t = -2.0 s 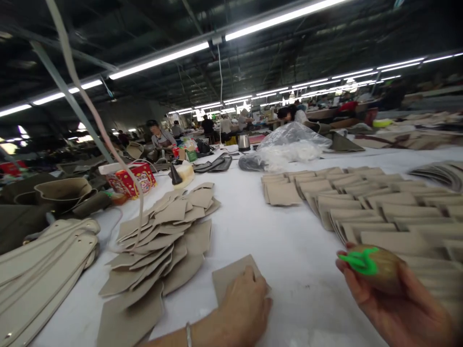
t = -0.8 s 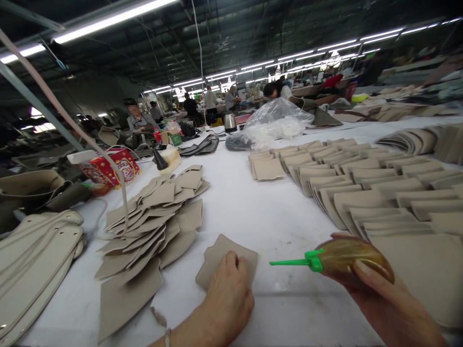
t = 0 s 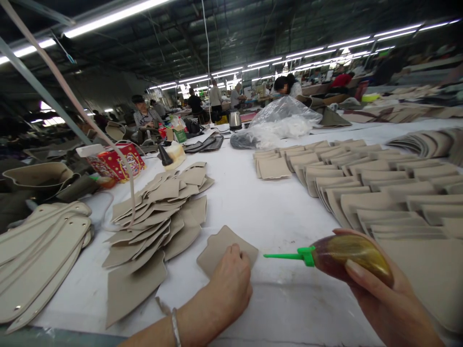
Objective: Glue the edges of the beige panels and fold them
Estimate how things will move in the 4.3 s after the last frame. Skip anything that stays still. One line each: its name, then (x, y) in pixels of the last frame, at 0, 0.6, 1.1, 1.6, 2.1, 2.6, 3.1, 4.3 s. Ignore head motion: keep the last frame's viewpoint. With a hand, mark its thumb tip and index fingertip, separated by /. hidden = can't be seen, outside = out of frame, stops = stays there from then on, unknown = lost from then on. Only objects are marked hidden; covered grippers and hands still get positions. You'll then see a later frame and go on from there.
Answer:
glue squeeze bottle with green nozzle: (345, 259) (336, 258) (330, 250) (293, 246) (291, 244) (296, 246) (296, 245) (293, 267)
beige panel with tab: (226, 254) (227, 252) (229, 248) (217, 247) stops
left hand: (241, 282)/(246, 269) (231, 264)/(242, 263) (243, 250)/(255, 254) (240, 251)/(255, 253) (242, 251)/(256, 252) (243, 252)/(253, 256) (242, 251)/(254, 251) (240, 252)/(253, 241)
right hand: (341, 260)/(338, 234) (353, 265)/(343, 237) (332, 257)/(334, 230) (282, 249)/(289, 227) (282, 246)/(289, 227) (286, 245)/(293, 226) (289, 247)/(296, 229) (286, 269)/(291, 248)

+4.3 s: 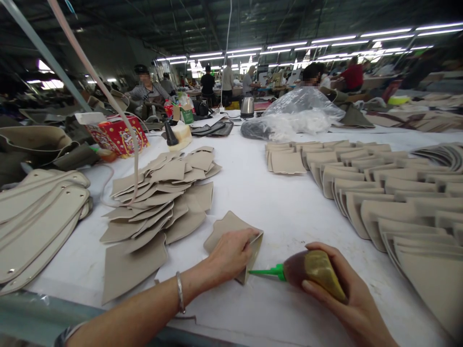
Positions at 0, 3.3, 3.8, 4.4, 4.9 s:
glue squeeze bottle with green nozzle: (313, 273) (386, 260) (427, 298) (384, 282) (362, 271)
beige panel with tab: (233, 243) (290, 174) stops
left hand: (248, 246)/(263, 236) (247, 282)/(257, 279) (273, 280)/(271, 265) (268, 254)/(282, 247) (273, 257)/(282, 248)
right hand: (305, 273)/(310, 251) (407, 254)/(380, 239) (442, 299)/(412, 266) (372, 283)/(388, 257) (342, 269)/(358, 245)

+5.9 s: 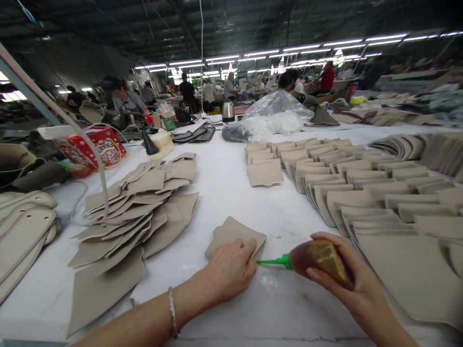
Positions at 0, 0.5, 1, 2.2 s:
glue squeeze bottle with green nozzle: (320, 262) (315, 275) (317, 270) (321, 254)
right hand: (308, 258)/(314, 237) (307, 273)/(312, 249) (308, 272)/(313, 250) (313, 255)/(320, 235)

